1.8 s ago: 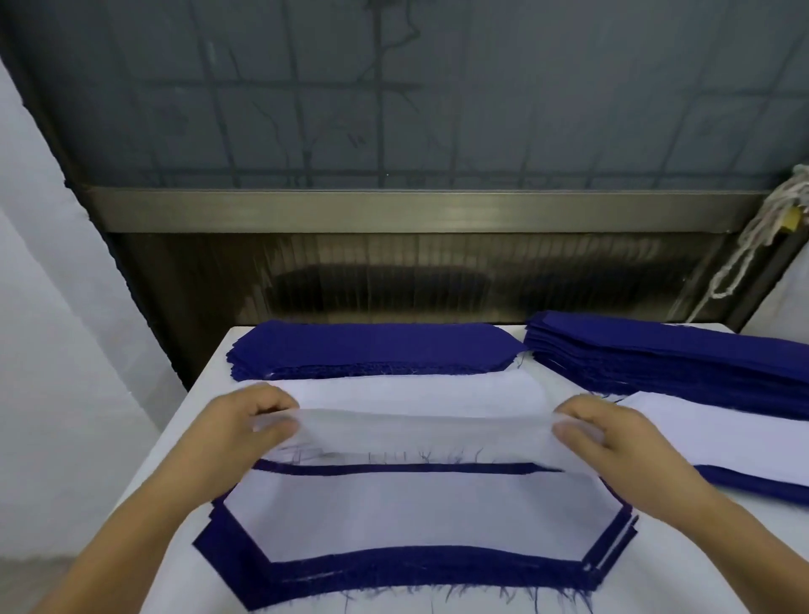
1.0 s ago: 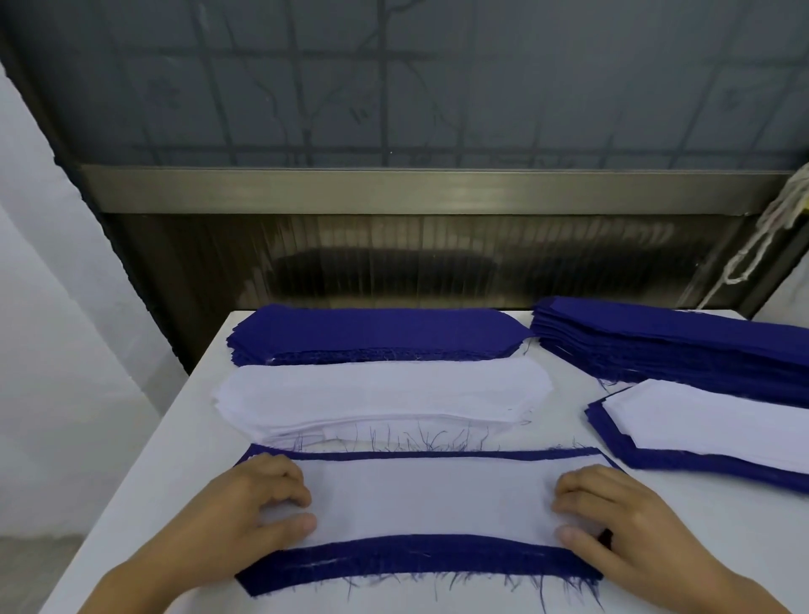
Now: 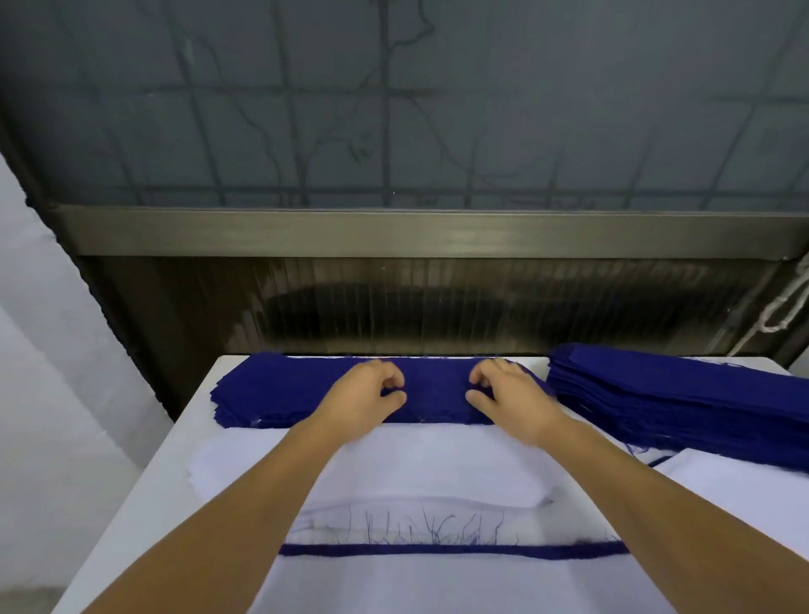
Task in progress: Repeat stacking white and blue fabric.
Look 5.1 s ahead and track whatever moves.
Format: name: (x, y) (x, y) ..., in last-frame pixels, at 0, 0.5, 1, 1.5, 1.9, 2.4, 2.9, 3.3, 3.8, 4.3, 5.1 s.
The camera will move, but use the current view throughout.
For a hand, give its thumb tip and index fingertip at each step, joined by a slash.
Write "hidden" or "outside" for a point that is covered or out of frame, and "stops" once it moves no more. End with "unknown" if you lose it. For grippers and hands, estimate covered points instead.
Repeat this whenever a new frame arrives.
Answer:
blue fabric piece: (392, 384) (402, 383) (413, 385) (387, 385) (438, 569) (428, 539) (431, 592) (435, 599) stops
blue fabric piece: hidden hidden hidden hidden (380, 388) (380, 388) (380, 388) (380, 388) (380, 388) (380, 388) (414, 383)
left hand: (402, 396)/(405, 385) (425, 401)/(407, 391) (399, 383)/(403, 382) (279, 387)/(286, 380) (263, 541)/(279, 550) (248, 575)/(262, 581) outside outside (365, 527)/(368, 524) (409, 393)/(410, 390) (413, 380)/(412, 377)
right hand: (469, 393)/(469, 383) (464, 375)/(472, 389) (455, 388)/(467, 389) (484, 385)/(474, 384) (580, 555)/(579, 570) (606, 575)/(588, 576) outside outside (561, 524)/(560, 532) (468, 395)/(472, 391) (445, 393)/(462, 390)

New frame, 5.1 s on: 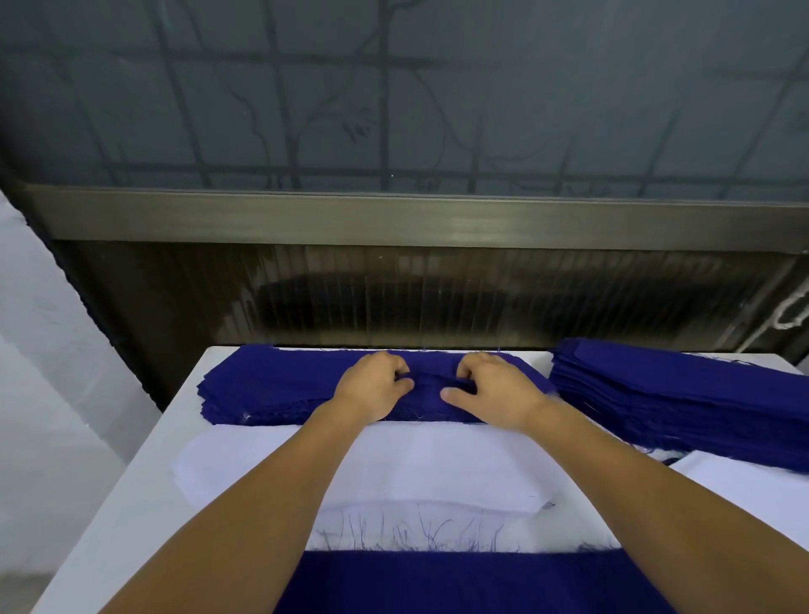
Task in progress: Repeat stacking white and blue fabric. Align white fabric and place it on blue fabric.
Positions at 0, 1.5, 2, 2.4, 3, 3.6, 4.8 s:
blue fabric piece: (411, 379) (434, 563) outside outside outside stops
white fabric piece: (383, 462) (383, 462) (383, 462) (383, 462) (383, 462) (429, 461) (443, 533)
left hand: (410, 375)/(409, 371) (254, 523)/(264, 529) outside outside (433, 472)/(434, 461) (437, 447)/(429, 464) (270, 518)/(276, 526)
right hand: (443, 389)/(461, 386) (635, 551)/(617, 539) outside outside (492, 473)/(497, 470) (467, 468)/(486, 459) (624, 536)/(625, 552)

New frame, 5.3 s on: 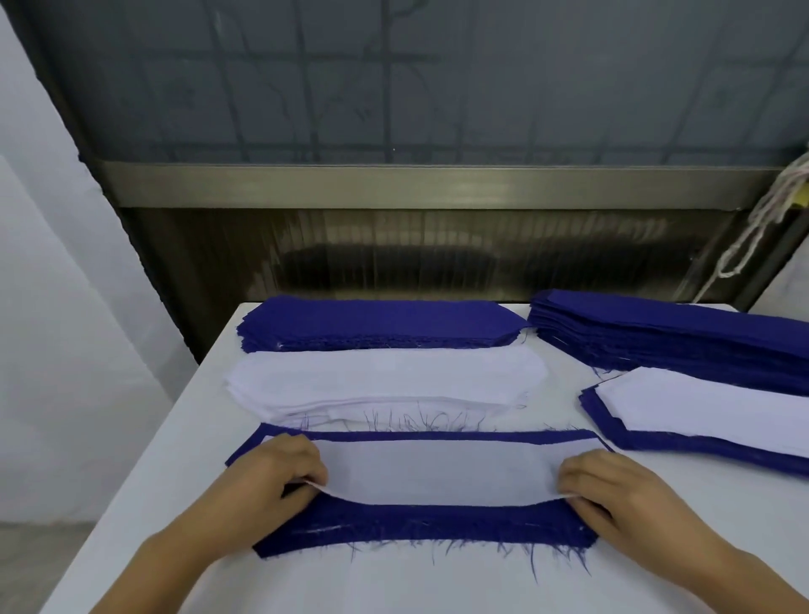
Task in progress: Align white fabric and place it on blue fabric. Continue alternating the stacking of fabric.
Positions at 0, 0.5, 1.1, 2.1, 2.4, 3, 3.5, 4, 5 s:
white fabric piece: (386, 375) (386, 375) (386, 375) (412, 372) (416, 373) (396, 364) (437, 448) (434, 473) (435, 493)
left hand: (317, 493)/(323, 498) (316, 474)/(313, 470) (429, 386)/(420, 378) (429, 371)/(417, 377) (379, 371)/(387, 375) (301, 360)/(309, 359) (330, 427)/(339, 426) (313, 483)/(319, 489) (355, 391)/(360, 390)
right hand: (564, 491)/(560, 496) (563, 472)/(570, 476) (477, 378)/(483, 381) (474, 359)/(476, 373) (479, 368)/(471, 366) (484, 350)/(476, 351) (564, 411)/(565, 426) (565, 482)/(549, 497) (520, 376)/(516, 379)

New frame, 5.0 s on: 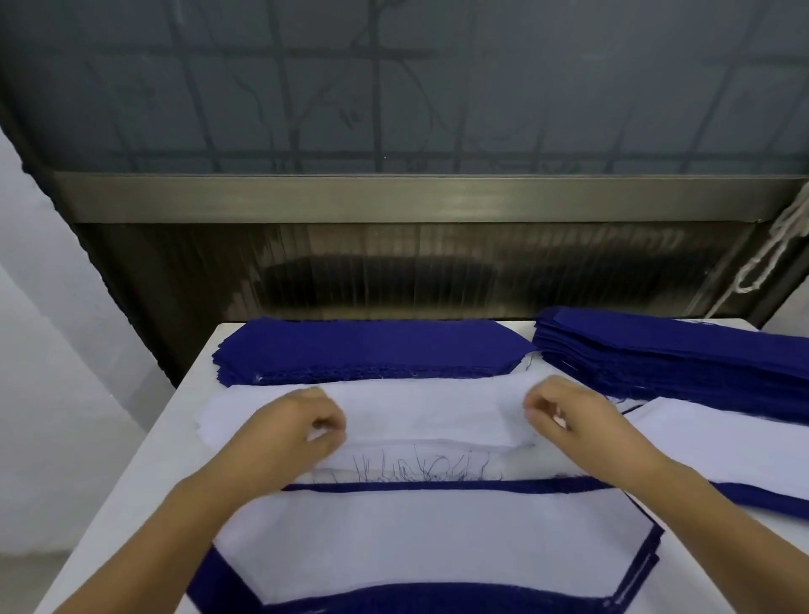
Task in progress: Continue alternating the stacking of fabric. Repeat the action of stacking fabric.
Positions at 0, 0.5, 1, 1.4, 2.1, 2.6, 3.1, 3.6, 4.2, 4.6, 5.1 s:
blue fabric piece: (374, 344) (374, 344) (406, 343) (404, 343) (428, 504) (427, 478) (428, 513) (435, 523) stops
blue fabric piece: hidden hidden hidden hidden (376, 344) (376, 344) (376, 344) (376, 344) (376, 344) (376, 344) (405, 342)
left hand: (343, 436)/(348, 436) (417, 359)/(413, 350) (413, 342)/(410, 342) (350, 345)/(354, 345) (298, 488)/(314, 490) (281, 506)/(299, 508) (274, 605)/(307, 584) (290, 570)/(303, 565) (384, 360)/(392, 350) (415, 357)/(410, 351) (417, 349)/(409, 349)
right hand: (529, 416)/(526, 420) (461, 353)/(464, 350) (447, 334)/(460, 348) (468, 344)/(461, 344) (549, 476)/(551, 487) (579, 501)/(562, 506) (581, 550)/(569, 550) (566, 553)/(580, 556) (480, 356)/(476, 348) (465, 349)/(467, 350) (464, 331)/(473, 345)

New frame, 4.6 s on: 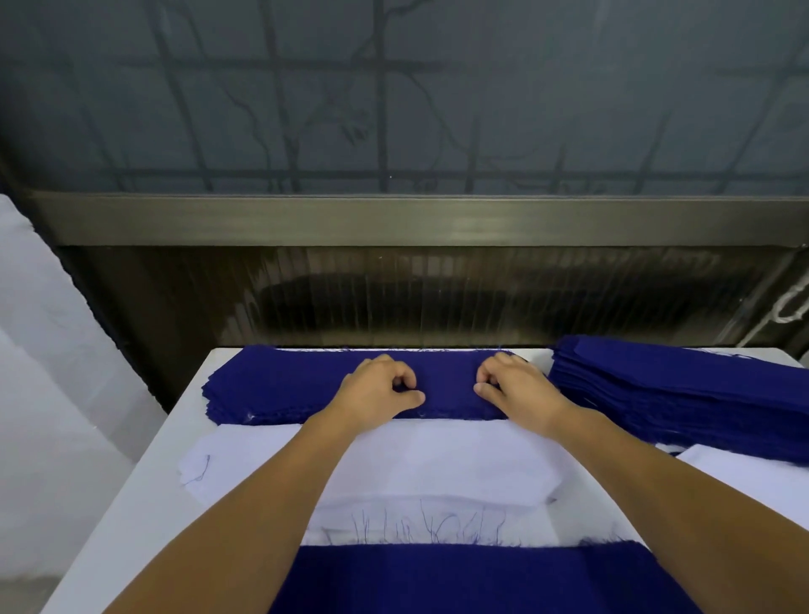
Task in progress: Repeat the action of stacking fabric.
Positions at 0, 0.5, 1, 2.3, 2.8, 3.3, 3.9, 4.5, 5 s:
blue fabric piece: (386, 380) (410, 378) (414, 376) (432, 541) outside outside stops
white fabric piece: (383, 460) (383, 460) (383, 460) (383, 460) (383, 460) (383, 460) (383, 460) (433, 460) (404, 457)
left hand: (422, 394)/(416, 387) (424, 385)/(414, 384) (384, 378)/(387, 378) (266, 556)/(279, 561) outside outside (447, 479)/(441, 465) (435, 446)/(432, 453) (293, 449)/(300, 450)
right hand: (477, 384)/(478, 386) (475, 364)/(485, 378) (475, 376)/(472, 375) (627, 566)/(602, 566) outside outside (494, 474)/(503, 480) (476, 468)/(492, 455) (511, 456)/(517, 472)

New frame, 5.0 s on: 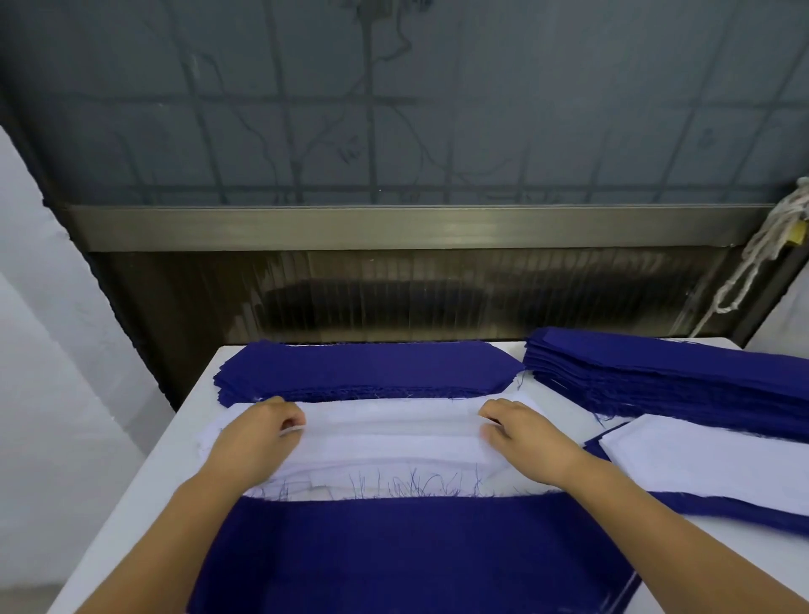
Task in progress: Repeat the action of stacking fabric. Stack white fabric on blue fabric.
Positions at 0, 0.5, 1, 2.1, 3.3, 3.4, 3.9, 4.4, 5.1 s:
white fabric piece: (394, 428) (398, 453) (419, 552) (419, 555) (419, 555) (419, 555) (419, 555) (419, 555) hidden
white fabric piece: hidden (374, 432) (374, 432) (374, 432) (410, 428) (409, 426) (381, 430) (413, 469) (416, 578)
left hand: (298, 424)/(304, 425) (280, 444)/(291, 437) (275, 579)/(279, 590) (335, 494)/(333, 500) (390, 420)/(396, 424) (360, 420)/(368, 421) (276, 435)/(281, 432) (280, 478)/(292, 463) (298, 604)/(291, 590)
right hand: (487, 425)/(491, 436) (520, 444)/(510, 453) (571, 564)/(547, 562) (519, 486)/(516, 489) (456, 424)/(463, 422) (467, 421)/(469, 422) (485, 425)/(487, 439) (542, 462)/(532, 465) (552, 592)/(542, 578)

